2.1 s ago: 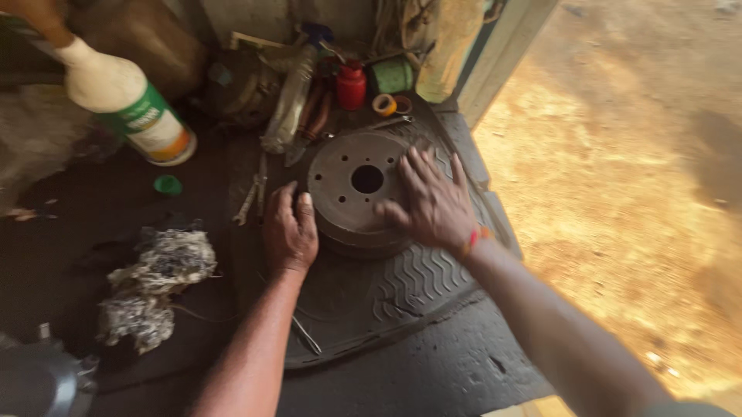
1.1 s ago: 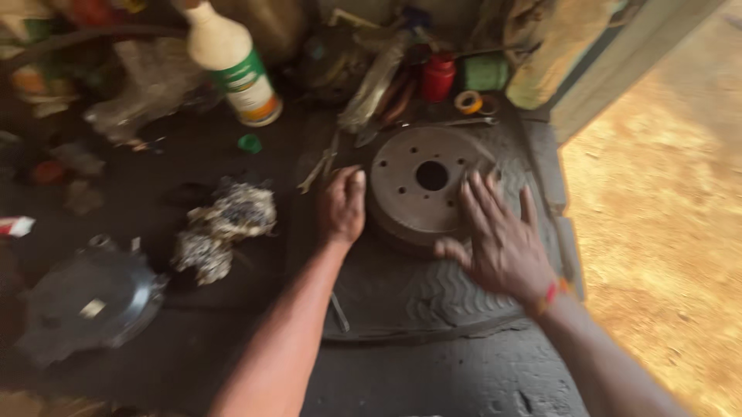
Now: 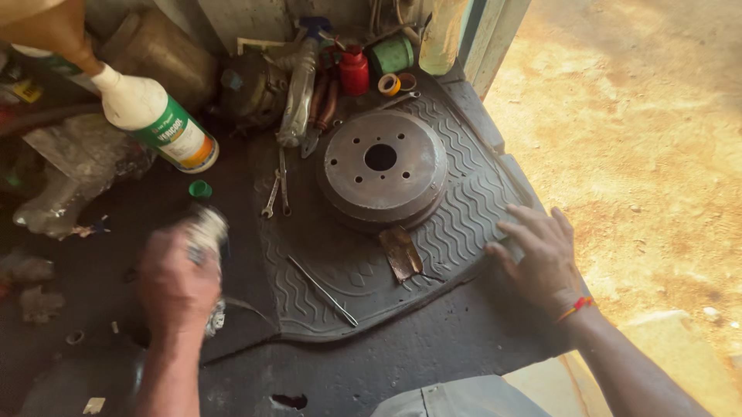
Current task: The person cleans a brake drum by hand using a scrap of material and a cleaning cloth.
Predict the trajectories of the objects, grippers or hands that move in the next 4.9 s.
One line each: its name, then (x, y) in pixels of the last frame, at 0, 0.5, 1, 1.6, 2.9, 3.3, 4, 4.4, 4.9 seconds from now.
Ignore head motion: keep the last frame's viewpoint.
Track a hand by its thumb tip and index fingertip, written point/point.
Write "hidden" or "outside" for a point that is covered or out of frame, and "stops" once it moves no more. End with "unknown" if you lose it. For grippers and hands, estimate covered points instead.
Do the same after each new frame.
dirty white cotton waste rag: (204, 257) (349, 163) (359, 97) (416, 179) (411, 197) (446, 130) (385, 108) (339, 111) (311, 188)
left hand: (213, 242)/(198, 218) (381, 183)/(366, 147) (364, 83)/(357, 80) (422, 202)/(432, 178) (433, 245)/(427, 241) (494, 190)/(502, 169) (381, 105)/(373, 116) (337, 116)/(331, 127) (324, 191)/(324, 206)
right hand: (493, 248)/(501, 225) (492, 236)/(504, 214) (482, 241)/(500, 211) (487, 234)/(504, 204) (487, 237)/(507, 207) (488, 238)/(506, 209) (493, 239)/(509, 211) stops

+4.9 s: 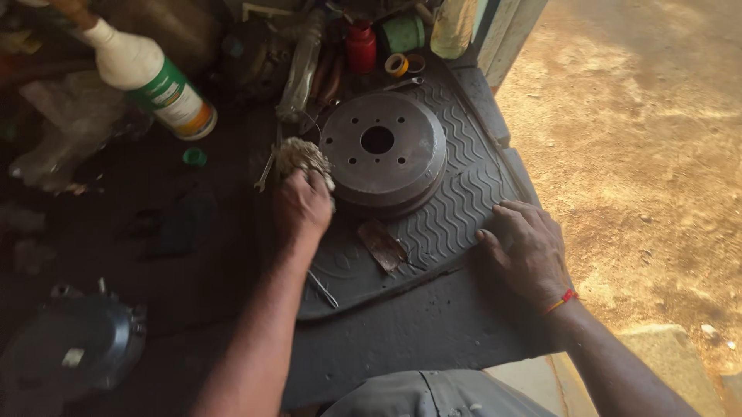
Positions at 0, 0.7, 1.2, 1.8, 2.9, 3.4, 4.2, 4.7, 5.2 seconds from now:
dirty white cotton waste rag: (300, 163) (360, 200) (425, 243) (310, 192) (391, 150) (371, 145) (333, 139) (329, 277) (310, 213)
left hand: (314, 168)/(314, 184) (344, 210)/(359, 201) (375, 248)/(439, 224) (224, 260)/(295, 230) (318, 129)/(316, 113) (337, 129)/(315, 112) (308, 148)/(295, 125) (283, 193)/(331, 143) (253, 227)/(314, 169)
right hand: (482, 235)/(497, 207) (484, 249)/(492, 218) (417, 249)/(418, 222) (318, 231)/(292, 210) (403, 186)/(381, 152) (381, 176)/(371, 156) (338, 174)/(322, 150) (349, 298)/(315, 267) (319, 224)/(315, 199)

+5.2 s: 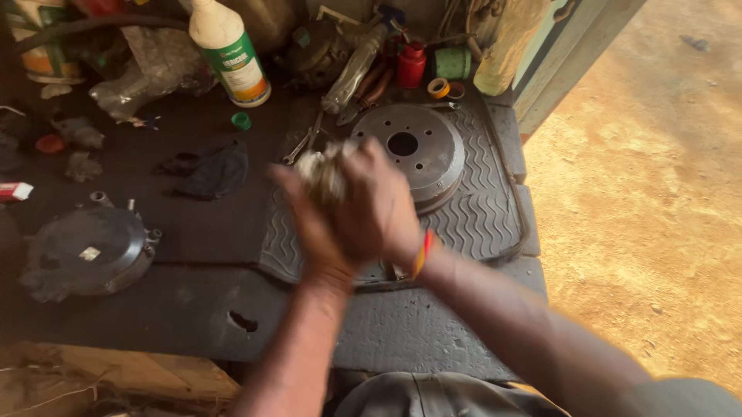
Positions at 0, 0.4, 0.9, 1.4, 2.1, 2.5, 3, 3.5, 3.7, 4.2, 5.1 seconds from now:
dirty white cotton waste rag: (327, 174) (307, 211) (386, 119) (388, 126) (401, 140) (327, 154) (303, 208) (268, 193) (276, 192) (259, 191) (259, 191)
brown sandpaper scrap: (401, 271) (401, 271) (401, 271) (401, 271) (401, 271) (401, 271) (401, 271) (398, 243) (404, 245) (393, 215) (375, 216)
left hand: (276, 173)/(340, 146) (228, 143)/(308, 98) (244, 140)/(347, 124) (275, 133)/(376, 138) (290, 143)/(369, 135) (272, 131)/(316, 81) (313, 212)/(313, 179) (291, 194)/(277, 172) (304, 203)/(286, 167) (374, 213)/(376, 199) (362, 198)/(375, 196)
right hand: (332, 187)/(335, 164) (327, 234)/(335, 204) (396, 110)/(398, 99) (397, 135)/(395, 124) (411, 126)/(399, 126) (319, 174)/(334, 144) (344, 180)/(293, 190) (388, 251)/(402, 228) (398, 247)/(421, 225) (405, 216)/(413, 206) (397, 216)/(398, 211)

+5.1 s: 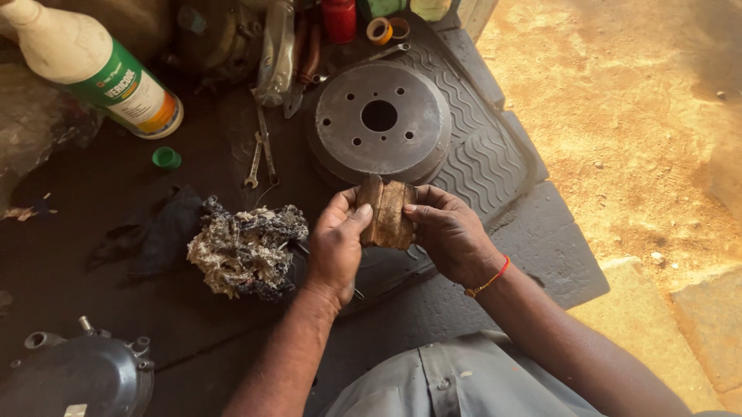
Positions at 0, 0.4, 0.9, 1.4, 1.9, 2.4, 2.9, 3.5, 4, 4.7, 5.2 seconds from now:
brown sandpaper scrap: (386, 213) (382, 220) (395, 221) (406, 166) (394, 158) (404, 156) (394, 171) (387, 166) (400, 126) (418, 113) (394, 112)
left hand: (368, 202)/(374, 189) (380, 201)/(379, 200) (380, 204)/(377, 191) (346, 159)/(319, 132) (370, 191)/(353, 171) (389, 181)/(376, 160) (358, 161)/(356, 162) (319, 160)/(299, 135) (275, 178)/(264, 163) (266, 180)/(259, 167) (262, 197)/(251, 182)
right hand: (410, 203)/(406, 195) (406, 207)/(402, 199) (411, 200)/(403, 188) (395, 199)/(397, 136) (422, 137)/(436, 89) (420, 172)/(437, 135) (426, 178)/(450, 127) (377, 223)/(390, 138) (376, 197)/(395, 118) (382, 171)/(415, 99) (380, 168)/(393, 90)

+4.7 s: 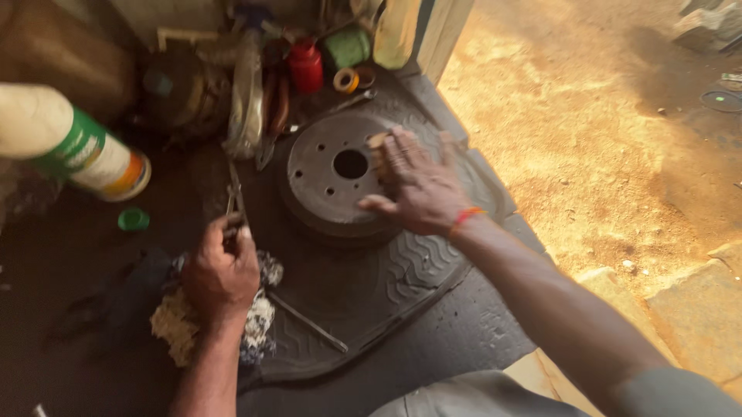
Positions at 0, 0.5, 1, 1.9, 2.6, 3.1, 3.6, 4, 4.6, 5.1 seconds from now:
brown sandpaper scrap: (388, 156) (363, 159) (336, 153) (319, 215) (317, 145) (314, 153) (338, 210) (303, 188) (317, 183) (300, 151)
left hand: (243, 230)/(235, 218) (239, 248)/(226, 234) (250, 246)/(236, 237) (256, 241)/(236, 233) (250, 243)/(234, 236) (253, 242)/(235, 233) stops
right hand: (359, 212)/(384, 140) (356, 209)/(363, 132) (342, 213)/(327, 141) (332, 301)/(306, 207) (290, 201)/(303, 119) (295, 216)/(304, 135) (340, 293)/(333, 200) (305, 265)/(289, 181) (325, 251)/(316, 159) (291, 223)/(293, 138)

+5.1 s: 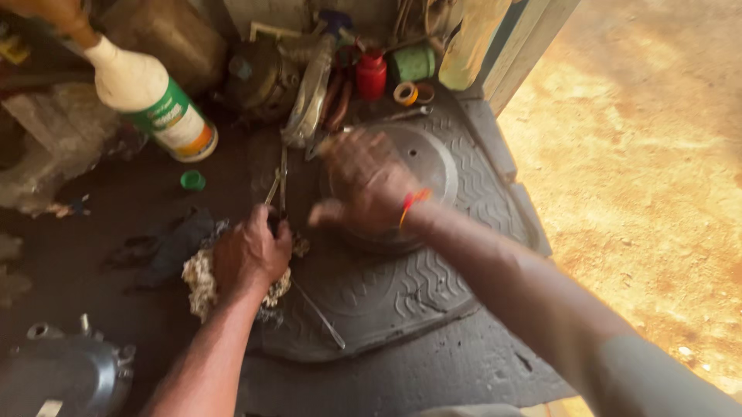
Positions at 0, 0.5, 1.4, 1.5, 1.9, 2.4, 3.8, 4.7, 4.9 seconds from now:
brown sandpaper scrap: (337, 154) (430, 196) (406, 199) (408, 194) (414, 193) (395, 139) (376, 126) (358, 228) (323, 200)
right hand: (314, 216)/(335, 141) (405, 263)/(420, 180) (380, 277)/(406, 194) (384, 268)/(408, 182) (391, 267)/(415, 183) (364, 191)/(387, 126) (335, 154)/(350, 119) (366, 315)/(346, 230) (317, 264)/(312, 187)

